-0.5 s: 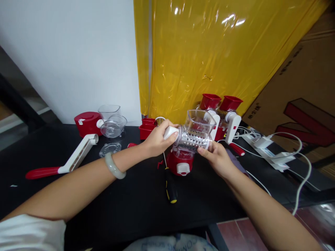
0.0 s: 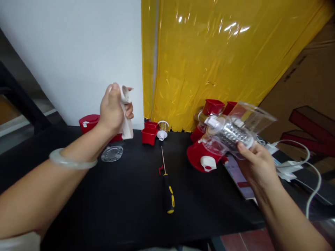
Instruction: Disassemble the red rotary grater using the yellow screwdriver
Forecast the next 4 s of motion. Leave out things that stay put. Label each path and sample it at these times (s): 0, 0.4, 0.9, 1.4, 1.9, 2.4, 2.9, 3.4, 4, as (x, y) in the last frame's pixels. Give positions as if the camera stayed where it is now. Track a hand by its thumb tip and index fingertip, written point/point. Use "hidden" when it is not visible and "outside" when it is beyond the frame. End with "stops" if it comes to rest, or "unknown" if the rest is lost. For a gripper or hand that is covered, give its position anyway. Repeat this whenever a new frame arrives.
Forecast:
white crank handle with red grip: (127, 122) (136, 167) (145, 175) (141, 175) stops
perforated steel grater drum: (234, 135) (203, 135) (196, 140) (224, 140) (190, 108) (174, 128) (174, 126) (174, 129) (174, 129)
clear plastic grater housing: (237, 128) (203, 128) (193, 132) (191, 137) (191, 137) (191, 137) (191, 137) (191, 137) (192, 139)
red grater base with white knob: (205, 157) (188, 162) (182, 164) (182, 164) (182, 164) (182, 164) (182, 164) (182, 164) (185, 162)
left hand: (133, 84)/(142, 95) (158, 143)/(148, 139) (159, 154)/(152, 151) (154, 152)/(147, 151) (173, 163)/(169, 142) (175, 191)/(174, 157) (173, 183)/(173, 149) (177, 171)/(176, 148) (179, 170)/(180, 152)
right hand: (230, 137)/(226, 129) (207, 142)/(205, 136) (197, 148)/(196, 139) (231, 142)/(227, 136) (188, 108)/(192, 105) (171, 122)/(174, 122) (172, 130)/(174, 125) (194, 77)/(193, 85) (185, 117)/(187, 116)

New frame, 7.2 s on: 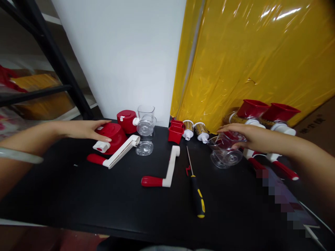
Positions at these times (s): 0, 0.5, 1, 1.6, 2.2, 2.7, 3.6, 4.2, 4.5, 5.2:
clear plastic grater housing: (227, 148) (226, 149) (228, 150) (227, 149) (227, 148) (227, 148) (224, 144) (221, 143) (222, 140) (215, 133)
white crank handle with red grip: (118, 155) (119, 155) (119, 155) (123, 153) (124, 152) (125, 151) (126, 151) (124, 154) stops
left hand: (110, 135)/(113, 124) (109, 142)/(100, 143) (113, 168)/(111, 163) (120, 165)/(115, 162) (122, 163)/(115, 160) (122, 163)/(116, 160) (127, 166)/(124, 161) (192, 148)/(189, 139) (204, 140)/(209, 131) (203, 141)/(208, 130)
right hand: (232, 145)/(218, 134) (233, 148)/(221, 134) (234, 147)/(222, 135) (234, 145)/(222, 134) (232, 145)/(220, 133) (232, 146)/(220, 132) (228, 138)/(221, 126) (225, 138)/(220, 125) (225, 134)/(220, 121) (217, 126)/(213, 116)

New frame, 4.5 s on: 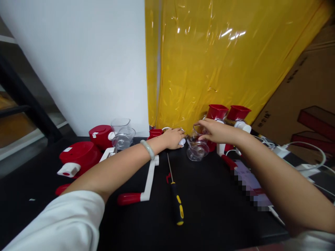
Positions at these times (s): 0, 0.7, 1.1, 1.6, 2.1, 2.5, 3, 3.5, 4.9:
white crank handle with red grip: (149, 183) (149, 183) (149, 183) (148, 186) (144, 164) (134, 165) (136, 162) (137, 162) (138, 162)
clear plastic grater housing: (197, 144) (193, 138) stops
yellow and black screwdriver: (175, 193) (175, 193) (175, 193) (175, 193) (183, 195) (205, 165) (194, 152) (195, 153) (194, 149)
left hand: (183, 146)/(187, 137) (182, 147)/(185, 136) (158, 154)/(163, 143) (156, 182)/(146, 186) (150, 171)/(150, 161) (143, 172)/(138, 163) (145, 166)/(139, 158) (146, 167)/(141, 158) (147, 169)/(142, 157)
right hand: (198, 138)/(193, 126) (193, 131)/(189, 122) (196, 134)/(192, 123) (171, 184)/(186, 179) (180, 191)/(185, 194) (210, 170)/(215, 167) (205, 147)/(204, 151) (205, 148)/(205, 152) (205, 146)/(208, 146)

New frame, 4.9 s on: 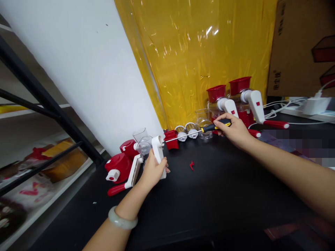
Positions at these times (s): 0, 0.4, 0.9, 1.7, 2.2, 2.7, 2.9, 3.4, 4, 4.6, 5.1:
white crank handle with red grip: (159, 155) (159, 156) (161, 157) (161, 157) (161, 157) (167, 167) (172, 159) (176, 169) stops
left hand: (168, 158)/(162, 151) (168, 159)/(162, 151) (169, 159)/(163, 153) (169, 159)/(163, 152) (169, 160)/(163, 153) (167, 141)/(170, 149) (170, 135)/(173, 140) (177, 142)/(176, 145) (177, 142)/(175, 145) (176, 141)/(175, 145) (174, 143)/(178, 153)

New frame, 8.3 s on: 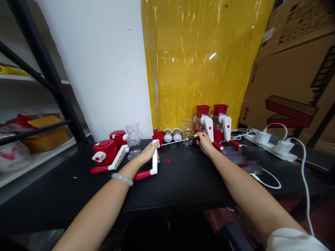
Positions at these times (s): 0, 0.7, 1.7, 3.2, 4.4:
right hand: (196, 131)/(197, 134) (199, 127)/(197, 135) (196, 129)/(199, 136) (198, 128)/(201, 131) (200, 126)/(200, 132)

